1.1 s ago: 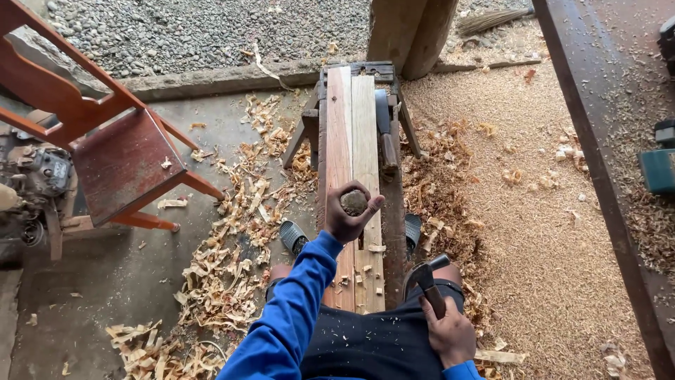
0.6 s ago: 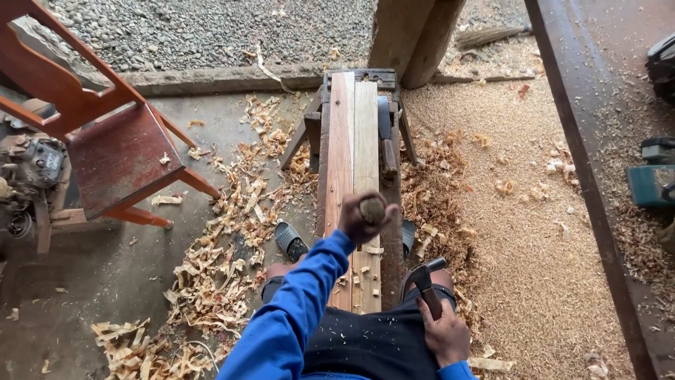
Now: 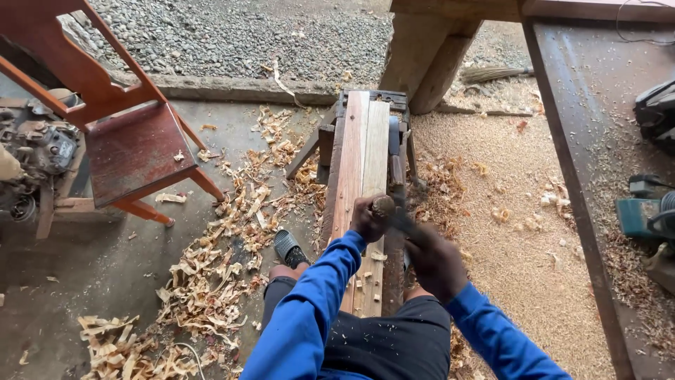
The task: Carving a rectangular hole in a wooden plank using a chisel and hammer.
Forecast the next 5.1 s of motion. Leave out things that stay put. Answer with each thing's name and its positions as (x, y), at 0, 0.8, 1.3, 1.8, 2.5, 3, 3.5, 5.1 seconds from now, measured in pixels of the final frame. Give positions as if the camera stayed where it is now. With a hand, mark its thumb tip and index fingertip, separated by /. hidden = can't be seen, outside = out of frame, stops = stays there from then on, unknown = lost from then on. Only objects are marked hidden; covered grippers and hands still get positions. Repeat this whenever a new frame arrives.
black-handled hammer: (409, 225) (440, 287) (443, 323) (447, 326) (443, 322) (440, 304) (445, 317) (444, 311)
narrow chisel with round wooden handle: (380, 209) (385, 244) (379, 189) (370, 198) (366, 157) (292, 228) (291, 297) (385, 258)
left hand: (398, 211)/(390, 210) (411, 249)/(395, 239) (396, 183)/(388, 188) (387, 190)/(379, 196) (378, 153)/(372, 159) (336, 243)/(328, 229) (337, 315)/(345, 287) (389, 302)/(395, 299)
right hand: (424, 250)/(429, 240) (433, 296)/(429, 312) (447, 311)/(435, 325) (452, 315)/(439, 327) (449, 307)/(434, 321) (444, 289)/(432, 303) (446, 301)/(440, 314) (437, 304)/(429, 316)

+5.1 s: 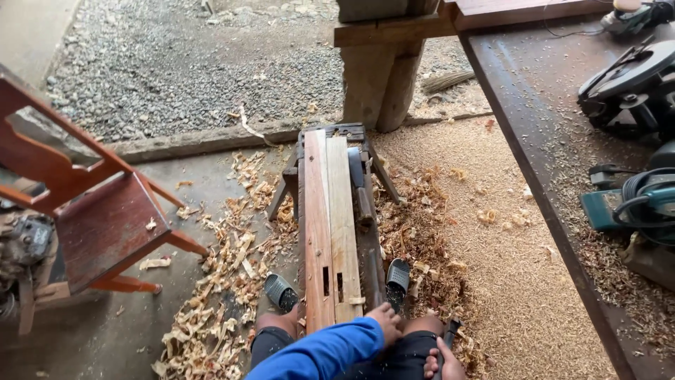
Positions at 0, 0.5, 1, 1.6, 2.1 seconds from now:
black-handled hammer: (447, 343) hidden hidden (436, 311) (417, 351)
wide chisel with thick wooden handle: (360, 187) (360, 187) (394, 183) (350, 218) (361, 260)
left hand: (388, 343)/(395, 339) (390, 253)/(413, 229) (387, 200)/(401, 175) (365, 219)/(359, 208) (380, 265)/(372, 252)

